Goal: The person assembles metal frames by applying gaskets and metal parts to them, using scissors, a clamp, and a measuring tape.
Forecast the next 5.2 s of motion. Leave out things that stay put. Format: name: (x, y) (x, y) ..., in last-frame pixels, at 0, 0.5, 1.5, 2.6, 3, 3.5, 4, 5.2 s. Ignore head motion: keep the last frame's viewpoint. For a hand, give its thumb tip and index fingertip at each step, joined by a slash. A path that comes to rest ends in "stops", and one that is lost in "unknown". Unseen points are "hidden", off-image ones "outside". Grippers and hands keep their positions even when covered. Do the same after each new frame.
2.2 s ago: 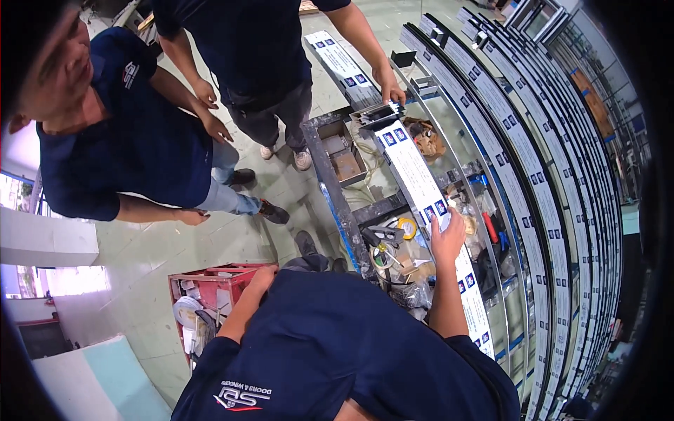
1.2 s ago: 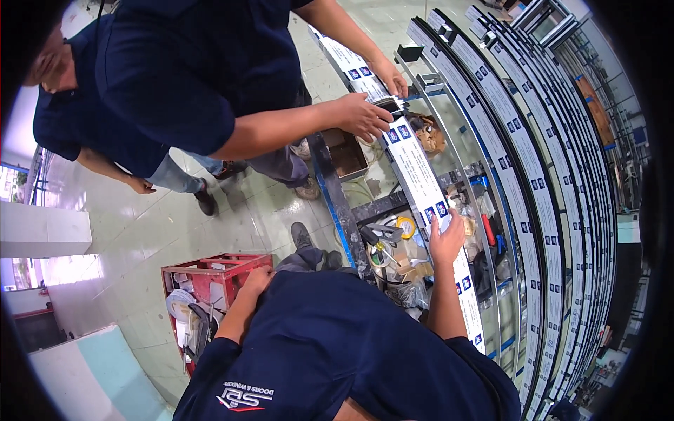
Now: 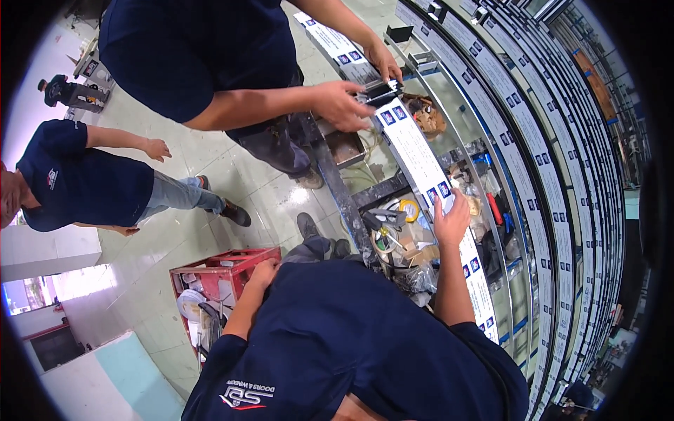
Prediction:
large black C-clamp: (209, 322) (209, 322) (216, 323) (200, 344) (197, 360) (161, 383) (195, 373) (266, 361)
left hand: (282, 265)/(279, 264) (266, 299)/(266, 297) (224, 338)/(215, 337) (207, 364)/(201, 362) (206, 385)/(206, 381) (190, 394)/(195, 385) (229, 391)/(234, 379) (241, 397)/(238, 393)
right hand: (439, 200)/(454, 190) (440, 194)/(459, 185) (362, 241)/(390, 216) (363, 298)/(365, 286) (322, 308)/(324, 295) (279, 339)/(279, 318) (253, 360)/(243, 337) (277, 352)/(268, 336)

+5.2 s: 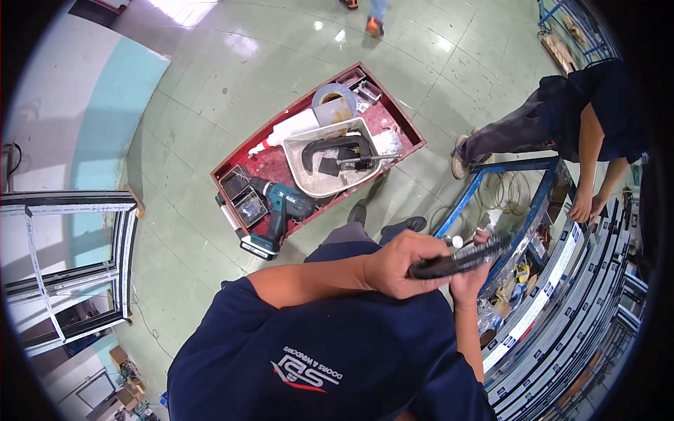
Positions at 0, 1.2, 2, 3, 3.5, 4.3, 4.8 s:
large black C-clamp: (459, 262) (474, 273) (525, 311) (591, 356) (585, 358) (610, 335) (602, 340)
translucent white square pad: hidden (336, 110) (330, 105) (574, 230) (579, 236) (585, 218) (570, 216)
left hand: (445, 280)/(438, 270) (339, 132)/(336, 125) (321, 112)/(319, 99) (576, 231)/(571, 230) (585, 228)/(581, 232) (585, 208)/(585, 207) (570, 214)/(568, 212)
right hand: (446, 260)/(474, 244) (448, 271)/(455, 267) (522, 301)/(518, 295) (593, 370)/(587, 356) (588, 371)/(580, 358) (613, 345)/(605, 334) (606, 351)/(599, 340)

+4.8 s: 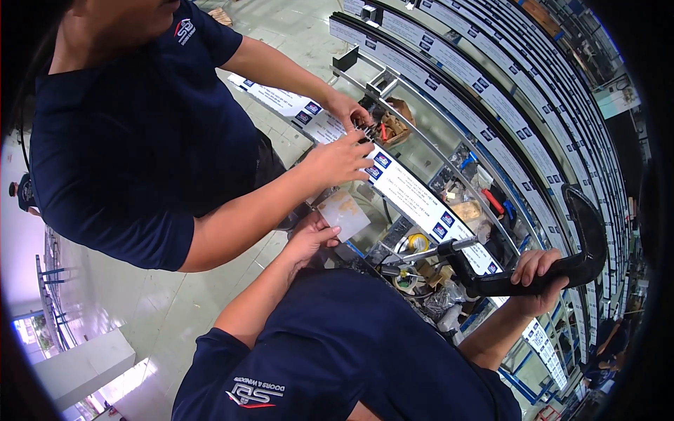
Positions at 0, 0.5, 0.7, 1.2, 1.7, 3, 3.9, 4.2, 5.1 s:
large black C-clamp: (546, 272) (540, 265) (538, 264) (531, 263) (531, 264) (538, 274) (432, 265) (408, 290) (446, 262)
translucent white square pad: (343, 216) (343, 217) (342, 217) (353, 201) (353, 197) (376, 217) (337, 219) hidden hidden
left hand: (339, 229)/(338, 213) (337, 229)/(336, 221) (337, 228)/(336, 218) (346, 214)/(347, 199) (346, 210)/(346, 200) (372, 226)/(372, 213) (351, 287)/(340, 236) (375, 304)/(384, 277) (454, 249)/(458, 213)
right hand: (569, 283)/(540, 272) (562, 277)/(535, 266) (556, 276)/(529, 264) (550, 273)/(520, 260) (549, 276)/(520, 260) (556, 289)/(531, 272) (493, 229)/(479, 233) (434, 235)/(422, 239) (440, 265)/(429, 263)

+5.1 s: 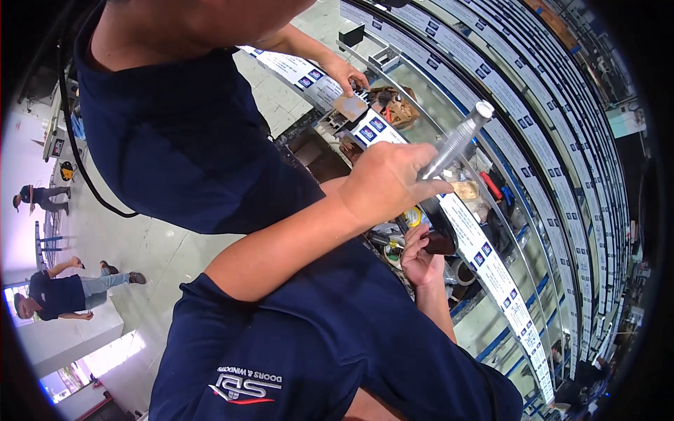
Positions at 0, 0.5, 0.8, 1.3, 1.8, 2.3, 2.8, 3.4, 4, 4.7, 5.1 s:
large black C-clamp: (434, 216) (434, 224) (433, 222) (509, 208) (494, 141) (420, 87) (393, 82) (395, 79) (364, 69) (380, 81) (378, 79)
left hand: (437, 184)/(441, 148) (458, 212)/(454, 177) (440, 204)/(445, 183) (514, 217)/(514, 202) (512, 103)/(504, 89) (411, 58)/(404, 51) (383, 58)/(377, 57) (382, 50)/(376, 48) (379, 49)/(359, 56) (365, 57)/(353, 55) (364, 52)/(348, 54)
right hand: (431, 229)/(419, 226) (429, 233)/(422, 231) (429, 230)/(420, 229) (468, 228)/(452, 215) (477, 153)/(479, 153) (426, 106)/(429, 103) (399, 98)/(401, 92) (398, 95)/(395, 93) (405, 89)/(398, 88) (390, 94)/(383, 90) (388, 95)/(382, 86)

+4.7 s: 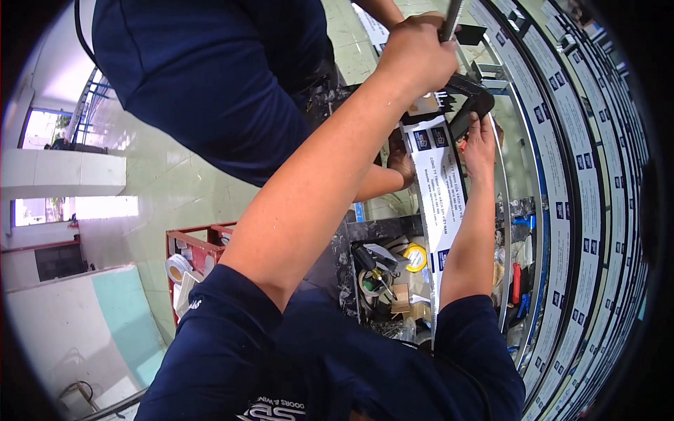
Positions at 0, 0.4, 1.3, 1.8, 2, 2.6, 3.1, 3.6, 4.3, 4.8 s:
left hand: (463, 47)/(450, 38) (465, 40)/(445, 35) (474, 38)/(453, 38) (464, 34)/(449, 30) (465, 36)/(445, 33) (466, 32)/(449, 33) (459, 32)/(440, 26) (459, 27)/(446, 23) (464, 31)/(448, 17) (457, 29)/(444, 31)
right hand: (476, 118)/(471, 109) (474, 118)/(473, 104) (474, 118)/(480, 106) (472, 121)/(481, 104) stops

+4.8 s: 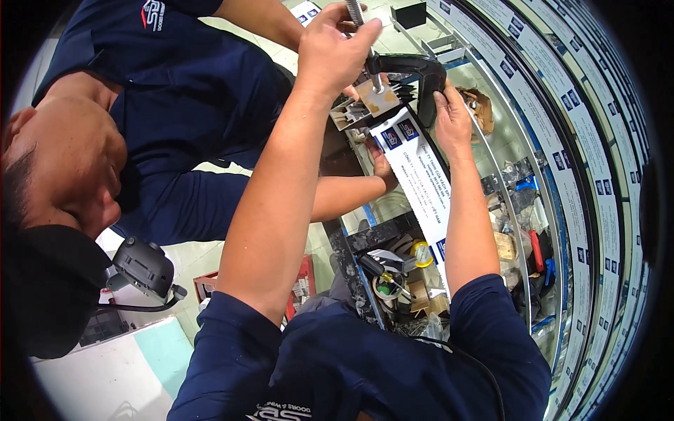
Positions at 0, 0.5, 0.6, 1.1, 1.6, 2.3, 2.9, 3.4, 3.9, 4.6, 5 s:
large black C-clamp: (416, 66) (420, 67) (424, 70) (424, 71) (418, 69) (410, 69) (413, 70) (410, 68) (426, 75) (431, 74) (435, 74)
left hand: (376, 21)/(368, 28) (376, 22)/(370, 21) (377, 20)/(371, 22) (380, 14)/(366, 11) (370, 2)/outside outside outside outside (369, 99)/(385, 124) (410, 41)/(381, 6) outside
right hand: (437, 95)/(443, 78) (439, 95)/(444, 78) (439, 95)/(444, 79) (441, 95)/(445, 79) (439, 95)/(443, 78) (434, 97)/(439, 80) (451, 105)/(452, 83) (439, 101)/(441, 77) (451, 109)/(456, 86) (442, 107)/(447, 87) (442, 95)/(453, 86)

